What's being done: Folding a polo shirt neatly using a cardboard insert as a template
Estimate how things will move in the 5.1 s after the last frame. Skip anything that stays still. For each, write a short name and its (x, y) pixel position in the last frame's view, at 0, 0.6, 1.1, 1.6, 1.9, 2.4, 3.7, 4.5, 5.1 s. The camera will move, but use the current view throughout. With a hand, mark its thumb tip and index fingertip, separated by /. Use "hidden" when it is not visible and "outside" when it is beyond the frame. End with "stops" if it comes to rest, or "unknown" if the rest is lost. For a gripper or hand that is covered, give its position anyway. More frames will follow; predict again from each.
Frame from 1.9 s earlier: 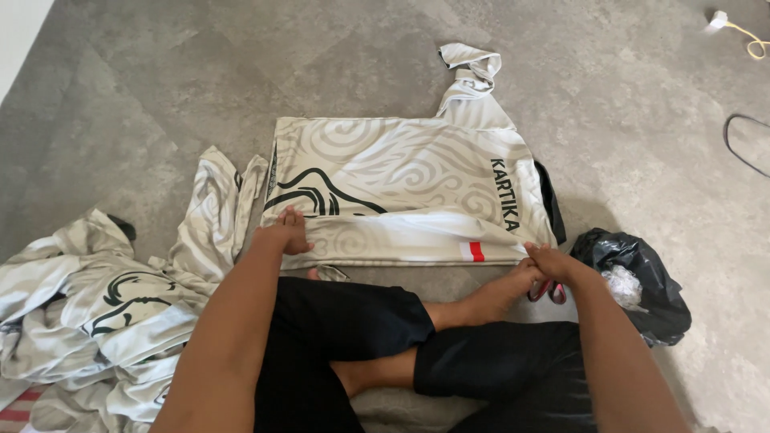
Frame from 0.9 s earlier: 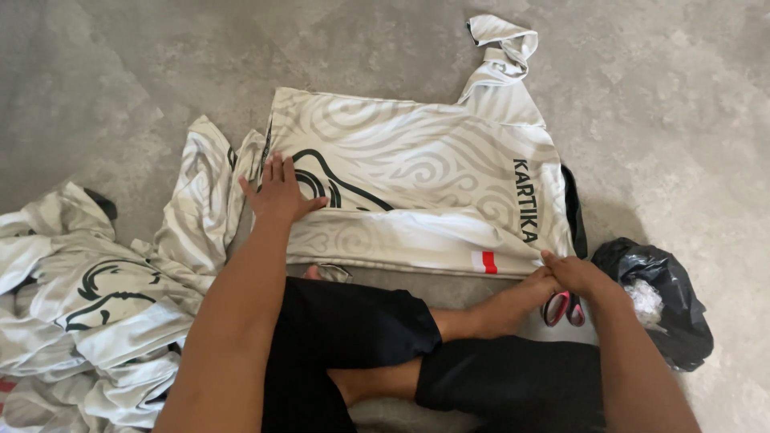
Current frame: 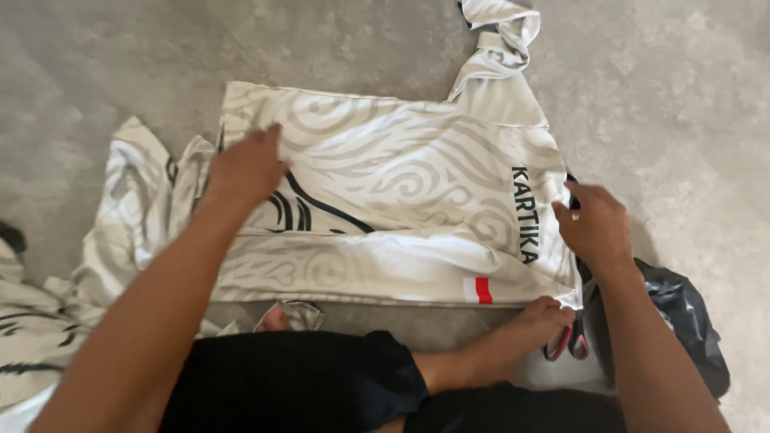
white patterned long-sleeve KARTIKA polo shirt: (395, 202) (398, 203) (400, 202) (397, 216) (393, 217) (395, 216) (392, 228) stops
left hand: (288, 161)/(274, 127) (246, 97)/(239, 89) (231, 107)/(219, 101) (237, 175)/(236, 168) (234, 182)/(226, 165) (235, 180)/(227, 174) (235, 181)/(224, 164) (240, 156)/(223, 149) (236, 148)/(240, 145)
right hand: (558, 206)/(567, 183) (539, 121)/(544, 118) (568, 122)/(569, 128) (539, 165)/(554, 154) (513, 122)/(532, 102) (520, 121)/(523, 112) (526, 201)/(523, 181) (574, 181)/(585, 162) (575, 162)/(572, 157)

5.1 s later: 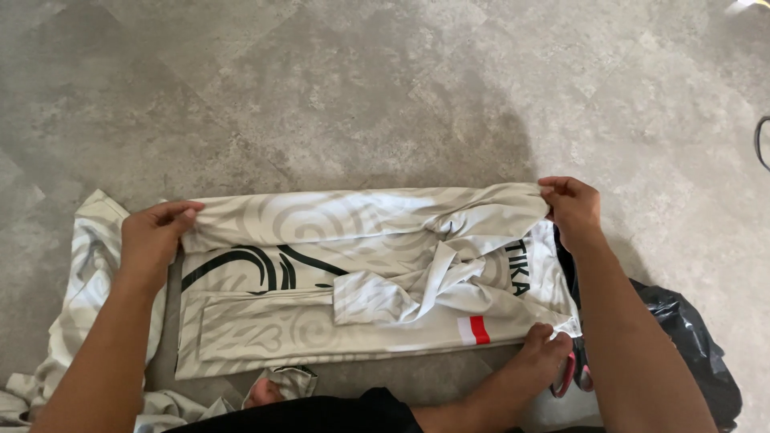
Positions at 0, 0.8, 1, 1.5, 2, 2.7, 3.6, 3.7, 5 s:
left hand: (195, 212)/(201, 208) (198, 214)/(196, 203) (199, 214)/(199, 203) (199, 214)/(198, 205) (201, 218)/(198, 207) (199, 218)/(196, 208) (196, 224)/(188, 214) (194, 221)/(180, 207) (264, 253)/(251, 234)
right hand: (543, 191)/(540, 186) (563, 183)/(556, 176) (562, 187)/(555, 179) (550, 196)/(548, 189) (544, 192)/(553, 183) (525, 196)/(539, 198) (541, 205)/(536, 203) (529, 202)/(533, 186) (530, 227)/(528, 207)

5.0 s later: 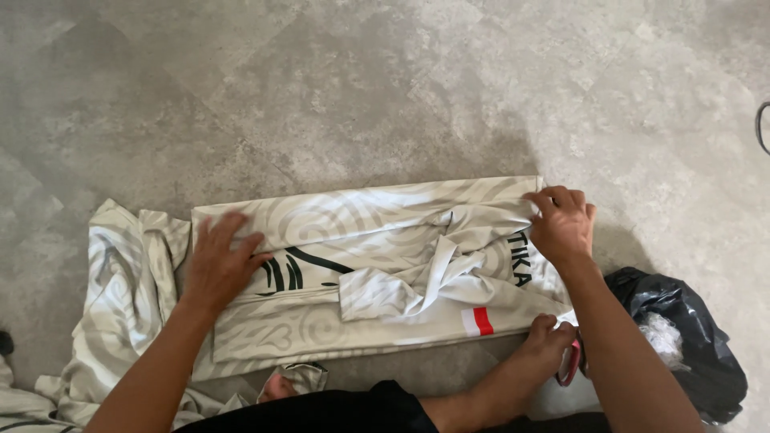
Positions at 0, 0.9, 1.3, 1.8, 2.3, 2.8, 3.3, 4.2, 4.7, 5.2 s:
left hand: (273, 254)/(260, 236) (258, 240)/(247, 212) (265, 239)/(244, 201) stops
right hand: (531, 220)/(529, 200) (521, 204)/(522, 192) (492, 215)/(516, 185) (491, 213)/(517, 182) (481, 215)/(485, 185) (455, 289)/(455, 283) (469, 265)/(471, 234) (466, 266)/(449, 230) (450, 257)/(450, 226) (487, 236)/(503, 205)

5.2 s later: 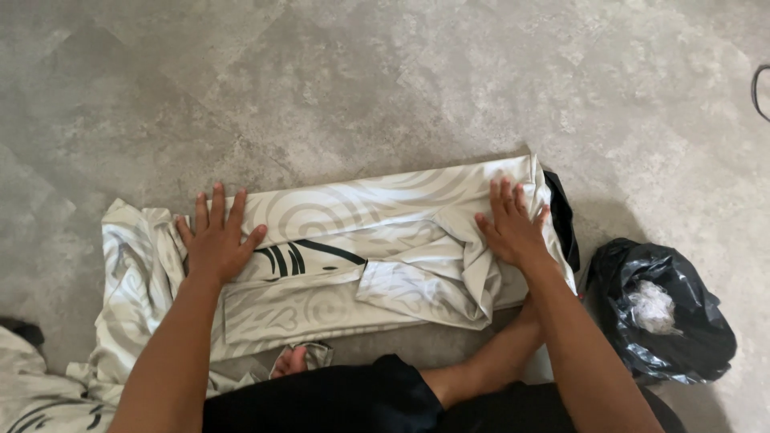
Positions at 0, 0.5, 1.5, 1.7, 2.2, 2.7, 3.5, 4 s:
left hand: (265, 226)/(242, 194) (266, 227)/(229, 196) (385, 287)/(381, 287) (356, 259)/(358, 257) (264, 252)/(259, 247) (220, 211)/(215, 209) (229, 228)/(199, 213) (227, 238)/(206, 216)
right hand: (478, 214)/(492, 184) (533, 293)/(554, 234) (500, 271)/(488, 251) (492, 249)/(489, 246) (488, 214)/(494, 212) (496, 187)/(495, 171) (503, 178)/(507, 156) (473, 211)/(475, 181)

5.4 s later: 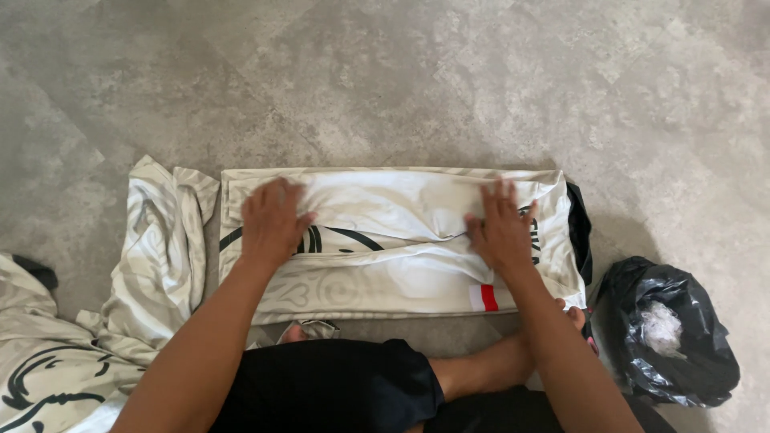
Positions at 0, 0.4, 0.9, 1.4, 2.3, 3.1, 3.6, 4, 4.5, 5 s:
white patterned long-sleeve KARTIKA polo shirt: (397, 243) (400, 241) (401, 241) (405, 241) (437, 234) (431, 240) (438, 239) (449, 240) (456, 237) (460, 234)
left hand: (314, 213)/(299, 191) (298, 216)/(268, 182) (297, 219)/(263, 184) (301, 219)/(264, 185) (283, 216)/(269, 196) (260, 220)/(277, 212) (265, 215)/(279, 208) (299, 202)/(286, 192) (280, 208)/(284, 176) (307, 192)/(297, 168)
right hand: (471, 216)/(482, 185) (494, 201)/(509, 174) (502, 197)/(523, 172) (462, 215)/(463, 187) (489, 209)/(493, 178) (286, 311)/(316, 300) (294, 300)/(313, 291) (319, 301)/(329, 298) (343, 295)/(350, 281) (344, 295)/(346, 285)

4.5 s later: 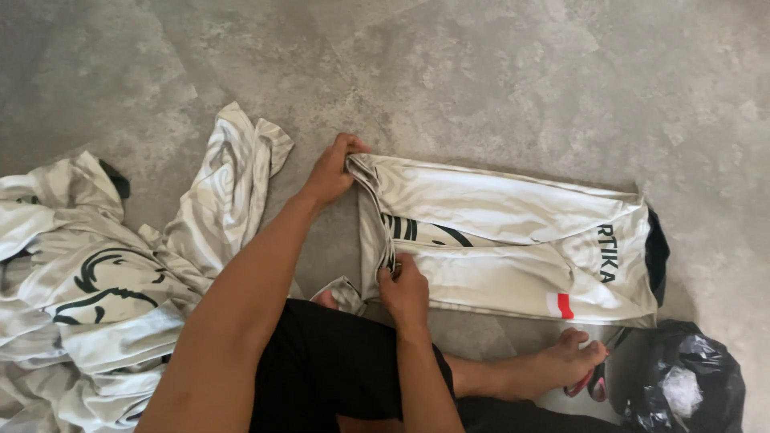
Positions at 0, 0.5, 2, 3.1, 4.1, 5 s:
white patterned long-sleeve KARTIKA polo shirt: (505, 243) (509, 241) (506, 242) (510, 243) (516, 246) (486, 247)
left hand: (347, 176)/(361, 147) (372, 168)/(369, 144) (401, 192)/(394, 170) (377, 186)/(377, 189) (374, 186)/(380, 190) (345, 161)/(349, 152)
right hand: (385, 270)/(392, 260) (388, 269)/(390, 262) (375, 269)/(387, 269) (347, 275)/(369, 271) (377, 267)/(379, 255) (366, 270)/(356, 258)

